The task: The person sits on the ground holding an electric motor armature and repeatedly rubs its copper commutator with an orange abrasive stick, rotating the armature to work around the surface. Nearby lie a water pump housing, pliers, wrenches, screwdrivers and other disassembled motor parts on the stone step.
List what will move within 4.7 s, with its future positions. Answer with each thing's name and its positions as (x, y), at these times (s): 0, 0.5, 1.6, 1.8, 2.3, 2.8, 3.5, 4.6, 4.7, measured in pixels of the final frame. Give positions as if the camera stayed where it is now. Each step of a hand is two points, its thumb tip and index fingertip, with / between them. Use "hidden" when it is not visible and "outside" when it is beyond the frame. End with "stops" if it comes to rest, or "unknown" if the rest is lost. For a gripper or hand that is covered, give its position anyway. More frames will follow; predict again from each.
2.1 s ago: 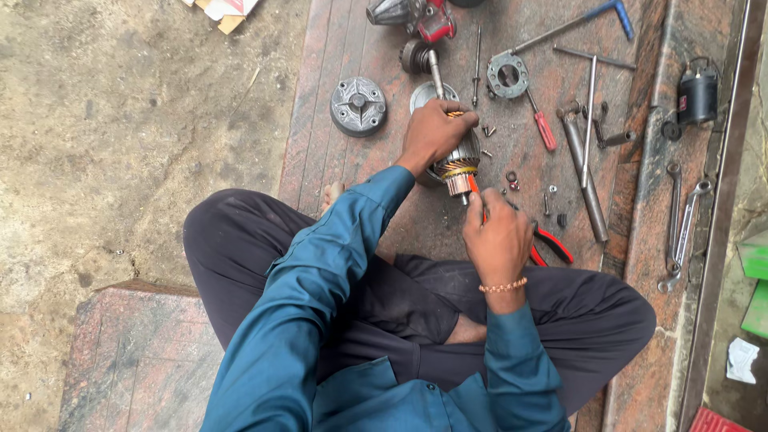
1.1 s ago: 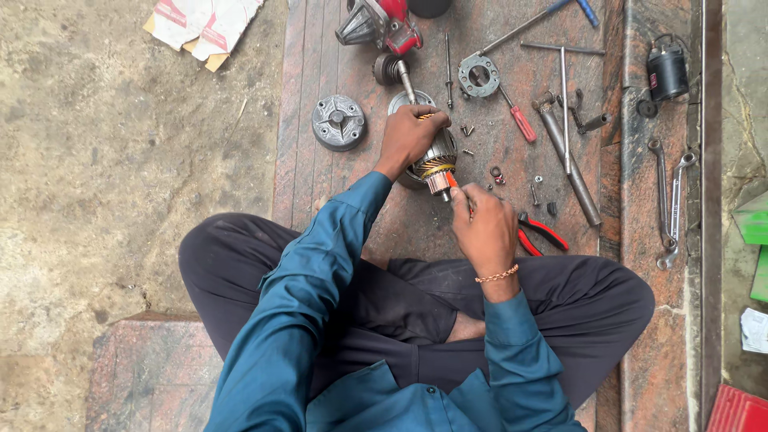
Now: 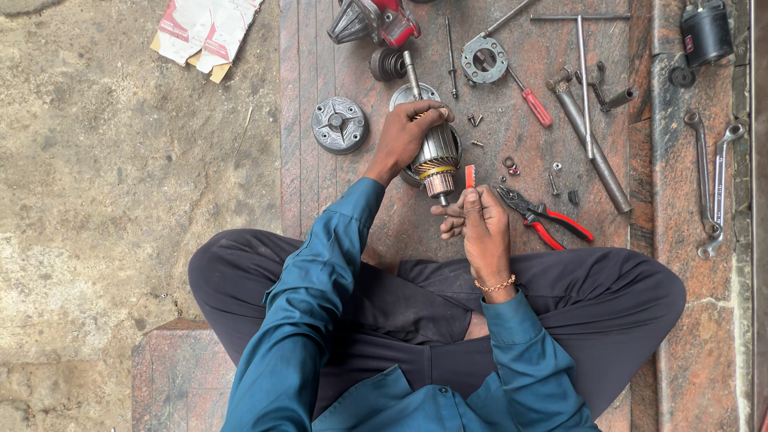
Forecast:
orange abrasive stick: (470, 179) (453, 194) (455, 186) (458, 192) (458, 192) (456, 184) (458, 189) (476, 179) (478, 179)
right hand: (470, 188)/(458, 205) (453, 204)/(467, 218) (456, 198)/(470, 206) (457, 200)/(471, 207) (457, 200)/(472, 207) (459, 198)/(473, 206) (458, 194)/(472, 201) (483, 186)/(475, 200) (484, 186)/(476, 200)

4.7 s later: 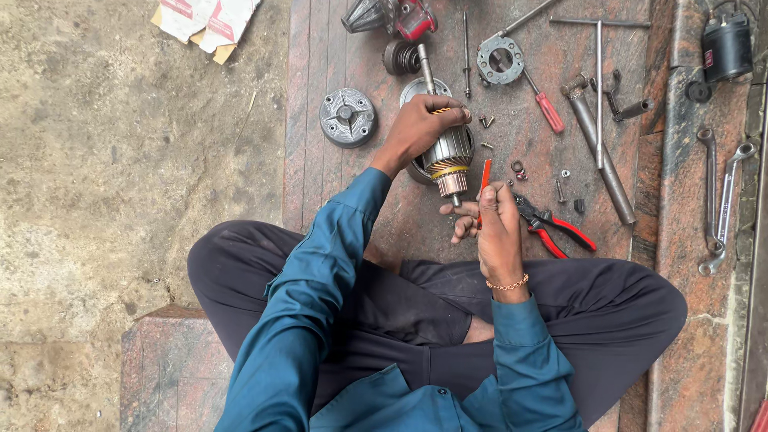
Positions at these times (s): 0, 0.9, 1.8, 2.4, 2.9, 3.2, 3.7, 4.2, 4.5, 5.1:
orange abrasive stick: (485, 176) (477, 187) (471, 186) (471, 178) (475, 184) (474, 182) (475, 182) (477, 181) (504, 172) (483, 175)
left hand: (460, 116)/(465, 118) (463, 108)/(467, 113) (464, 107)/(467, 112) (464, 105)/(469, 110) (467, 106)/(470, 108) (466, 103)/(469, 107) (466, 103)/(469, 105) (467, 103)/(471, 104) (465, 101)/(468, 106) (457, 108)/(461, 112)
right hand: (491, 184)/(481, 199) (479, 200)/(473, 212) (470, 196)/(470, 205) (473, 193)/(474, 205) (474, 193)/(477, 207) (475, 192)/(478, 207) (475, 191)/(477, 206) (475, 189)/(477, 204) (497, 188)/(491, 200) (485, 188)/(469, 202)

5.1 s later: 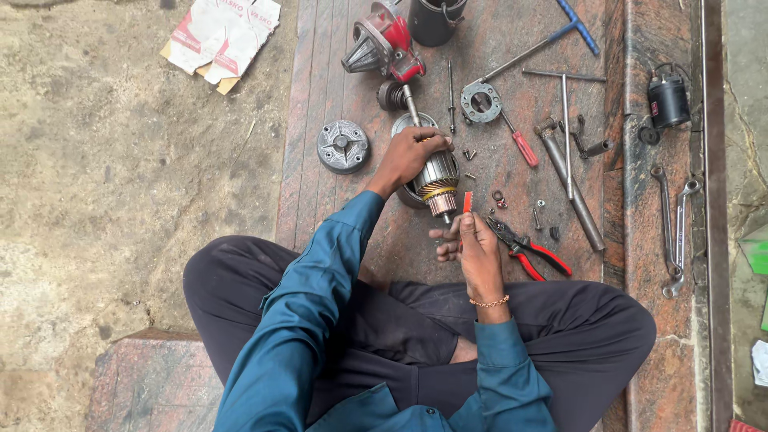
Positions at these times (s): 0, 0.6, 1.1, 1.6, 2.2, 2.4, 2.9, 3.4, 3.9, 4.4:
orange abrasive stick: (468, 204) (476, 204) (454, 212) (456, 211) (458, 210) (460, 211) (459, 203) (466, 208) (458, 199) (461, 198)
right hand: (470, 215)/(455, 229) (476, 214)/(460, 234) (454, 222)/(463, 244) (457, 222)/(466, 239) (459, 222)/(470, 241) (460, 223)/(470, 243) (459, 213)/(469, 229) (464, 219)/(475, 238) (459, 213)/(469, 227) (462, 212)/(473, 227)

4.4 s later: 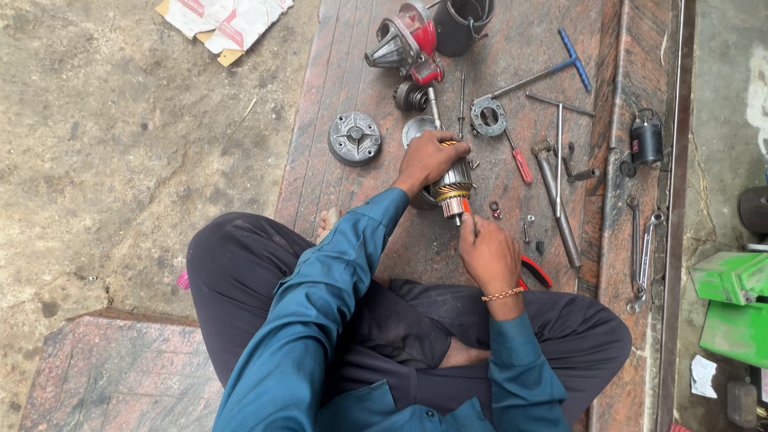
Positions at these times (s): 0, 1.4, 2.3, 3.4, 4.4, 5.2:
orange abrasive stick: (466, 206) (463, 214) (456, 203) (470, 214) (456, 219) (462, 214)
left hand: (467, 148)/(461, 147) (462, 148)/(457, 147) (452, 146)/(451, 149) (443, 150)/(448, 159) (466, 151)/(455, 148) (468, 150)/(460, 150)
right hand: (467, 220)/(473, 235) (460, 221)/(465, 237) (458, 213)/(459, 231) (471, 226)/(454, 245) (458, 229)/(458, 241) (460, 224)/(463, 237)

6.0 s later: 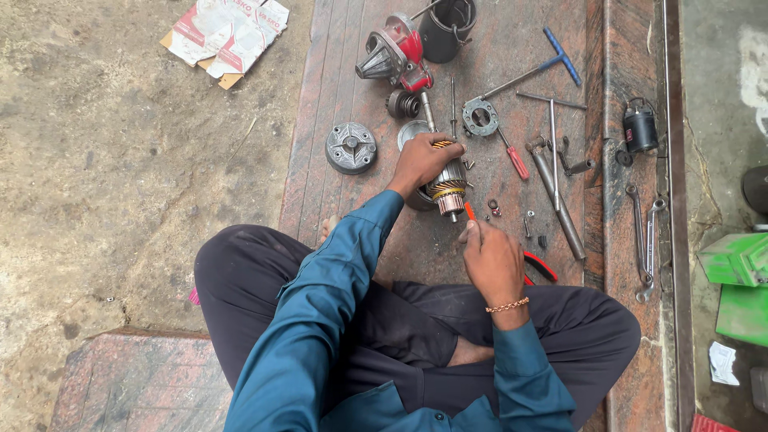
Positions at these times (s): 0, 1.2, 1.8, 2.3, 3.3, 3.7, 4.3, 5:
right hand: (470, 222)/(467, 235) (459, 221)/(463, 234) (467, 212)/(454, 224) (473, 218)/(456, 235) (457, 222)/(464, 243) (460, 213)/(467, 227) stops

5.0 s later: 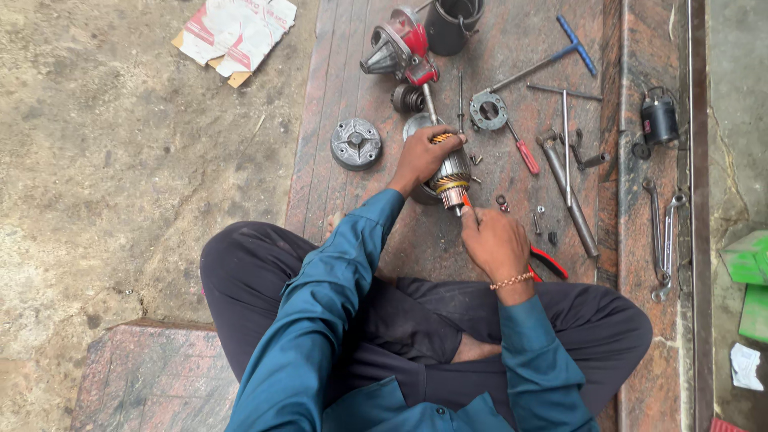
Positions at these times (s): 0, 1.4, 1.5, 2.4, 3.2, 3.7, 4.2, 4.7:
left hand: (461, 140)/(458, 139) (458, 133)/(454, 131) (456, 133)/(452, 132) (457, 138)/(453, 137) (455, 136)/(452, 133) (451, 138)/(451, 140) (449, 153)/(448, 156) (452, 147)/(451, 147)
right hand: (466, 212)/(474, 228) (458, 205)/(465, 218) (459, 205)/(465, 218) (463, 204)/(468, 221) (457, 203)/(464, 220) (467, 205)/(456, 225) (474, 214)/(458, 236) (465, 220)/(459, 241)

